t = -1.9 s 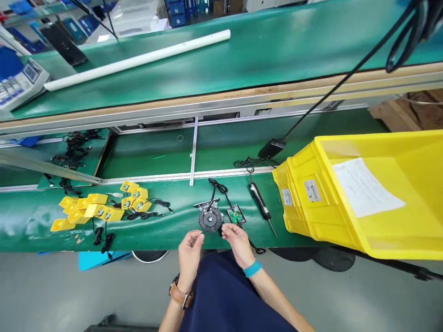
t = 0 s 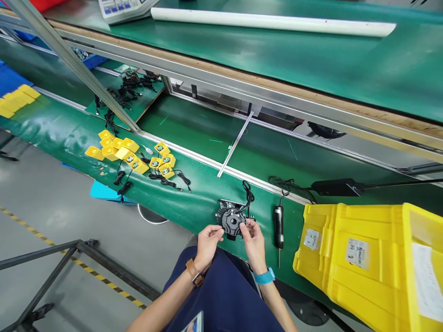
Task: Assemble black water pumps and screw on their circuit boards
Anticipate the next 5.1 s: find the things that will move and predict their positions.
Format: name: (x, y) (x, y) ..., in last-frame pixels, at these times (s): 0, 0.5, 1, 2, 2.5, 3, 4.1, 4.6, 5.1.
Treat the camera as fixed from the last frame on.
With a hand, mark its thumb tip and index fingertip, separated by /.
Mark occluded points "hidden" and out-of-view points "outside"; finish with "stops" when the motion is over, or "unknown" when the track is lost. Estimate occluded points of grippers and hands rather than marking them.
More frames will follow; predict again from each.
black electric screwdriver: (279, 227) (279, 227) (279, 227) (319, 232) (266, 217) hidden (259, 211) (258, 211) (246, 213)
left hand: (226, 229)/(222, 229) (226, 228)/(221, 229) (224, 227)/(218, 225) (232, 220)/(228, 210) (234, 221)/(230, 211) (234, 222)/(228, 209) (235, 222)/(233, 211) (235, 223)/(228, 208) (236, 222)/(229, 208)
right hand: (241, 222)/(243, 220) (241, 222)/(243, 220) (260, 220)/(255, 219) (333, 235)/(313, 218) (241, 214)/(247, 203) unknown

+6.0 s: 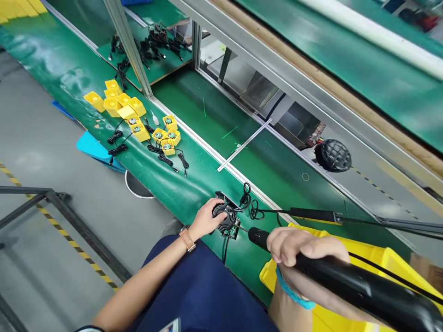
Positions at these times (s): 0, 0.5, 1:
black electric screwdriver: (339, 277) (301, 305) hidden
right hand: (367, 293)/(302, 255) outside/(274, 278) unknown

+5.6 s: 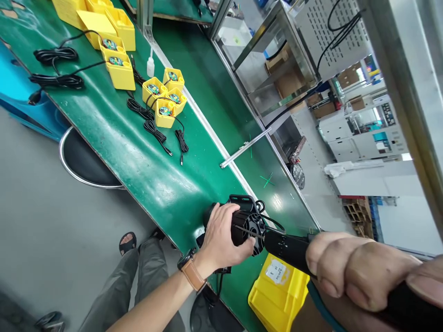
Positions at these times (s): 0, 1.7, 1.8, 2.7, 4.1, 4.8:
black water pump: (244, 229) (235, 224) (234, 223) (245, 228) (230, 215) (259, 242)
black electric screwdriver: hidden hidden outside outside (280, 225) (298, 233)
left hand: (251, 237)/(242, 208) (244, 223)/(236, 203) (243, 222)/(234, 203) (250, 229)/(243, 209) (242, 209)/(223, 195) (279, 221)/(243, 210)

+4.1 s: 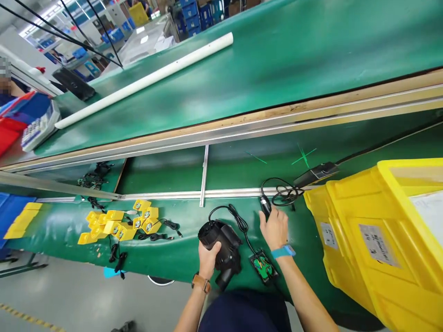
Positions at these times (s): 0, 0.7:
black water pump: (221, 247) (216, 275)
left hand: (220, 239)/(212, 234) (206, 257)/(211, 248)
right hand: (260, 211)/(268, 207) (233, 240)/(223, 231)

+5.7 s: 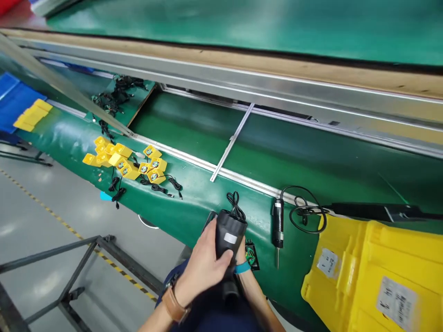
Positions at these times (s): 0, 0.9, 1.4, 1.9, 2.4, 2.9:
black water pump: (228, 242) (212, 204) (218, 198) (221, 205) hidden hidden
left hand: (225, 249)/(217, 217) (209, 217)/(227, 210) (214, 213)/(233, 209) (219, 182)/(211, 178) unknown
right hand: (234, 226)/(224, 232) (241, 241)/(236, 236) (267, 296)/(261, 306) outside unknown

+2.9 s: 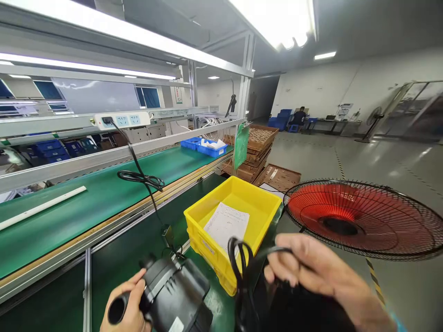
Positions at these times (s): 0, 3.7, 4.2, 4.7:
circuit board in black case: (305, 309) (261, 210) stops
yellow plastic tray: (234, 219) (249, 223) (253, 211) (249, 217)
right hand: (292, 236)/(290, 272) (258, 196)/(260, 199) (259, 194)/(258, 194) (252, 198)/(253, 192)

